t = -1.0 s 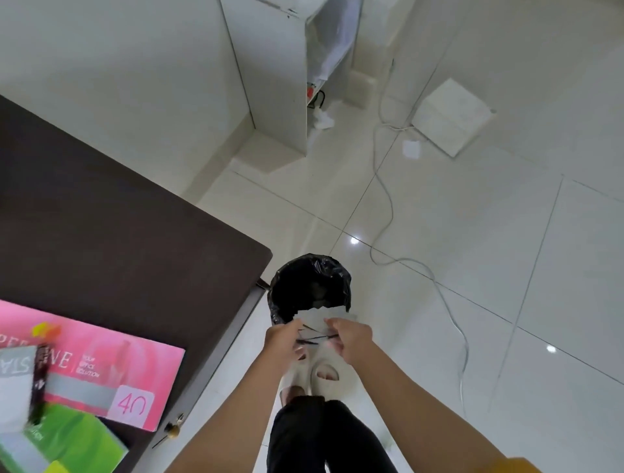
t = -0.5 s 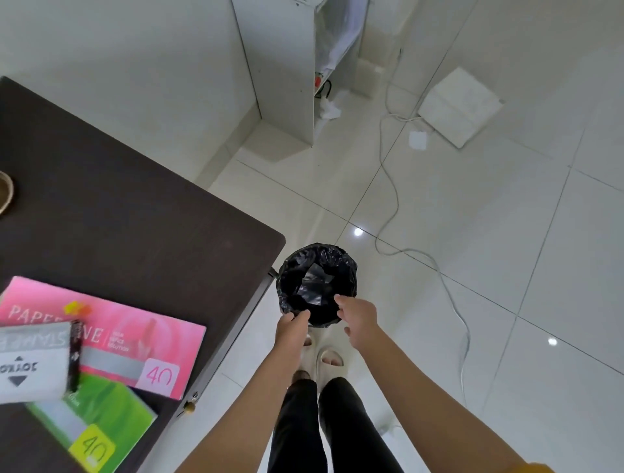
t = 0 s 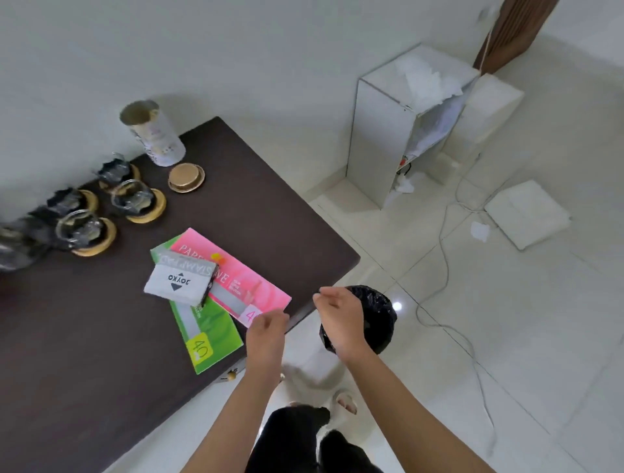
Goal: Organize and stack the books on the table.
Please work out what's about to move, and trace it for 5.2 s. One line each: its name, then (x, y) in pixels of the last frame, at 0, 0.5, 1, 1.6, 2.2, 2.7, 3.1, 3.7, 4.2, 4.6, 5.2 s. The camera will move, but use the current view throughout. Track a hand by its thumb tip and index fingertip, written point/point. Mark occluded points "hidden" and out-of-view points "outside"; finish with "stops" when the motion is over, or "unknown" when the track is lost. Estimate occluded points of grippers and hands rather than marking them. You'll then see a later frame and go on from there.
pink Paperline receipt book: (232, 280) (225, 283) (206, 302) (200, 299) (201, 303) (198, 300) (196, 306) (196, 306) (194, 306) stops
green receipt book: (200, 317) (202, 316) (185, 311) (178, 310) (182, 316) hidden hidden hidden hidden hidden hidden
grey Joyko stamp pad box: (181, 278) (181, 278) (181, 278) (181, 278) (181, 278) (181, 278) (165, 279) (177, 262) (167, 261) stops
left hand: (286, 313)/(287, 321) (192, 329)/(173, 333) (212, 321)/(191, 325) (208, 316)/(193, 320) (196, 327)/(182, 328) (183, 324)/(167, 327) (156, 291)/(142, 288) (170, 276)/(160, 272) (179, 308)/(176, 323) (203, 347)/(194, 339) (178, 312)/(165, 319)
right hand: (316, 295)/(318, 290) (242, 296)/(257, 282) (226, 321)/(228, 300) (226, 298)/(224, 297) (221, 319)/(228, 305) (219, 329)/(222, 293) (183, 282)/(191, 261) (188, 263)/(196, 255) (211, 292)/(222, 279) (225, 350)/(224, 314) (193, 303)/(218, 270)

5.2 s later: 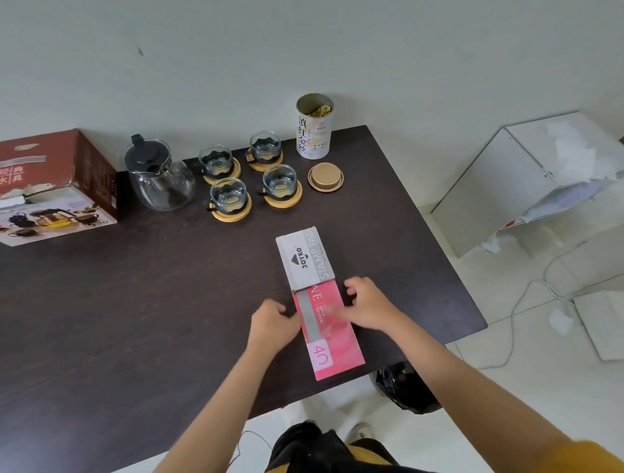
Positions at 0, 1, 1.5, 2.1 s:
pink Paperline receipt book: (323, 312) (348, 279) (387, 178) (377, 165)
grey Joyko stamp pad box: (305, 258) (331, 231) (370, 140) (360, 130)
left hand: (302, 312)/(285, 313) (322, 238)/(314, 234) (361, 152)/(361, 153) (353, 150)/(353, 140)
right hand: (324, 311)/(343, 284) (338, 231)/(348, 229) (374, 143)/(377, 146) (363, 137)/(370, 141)

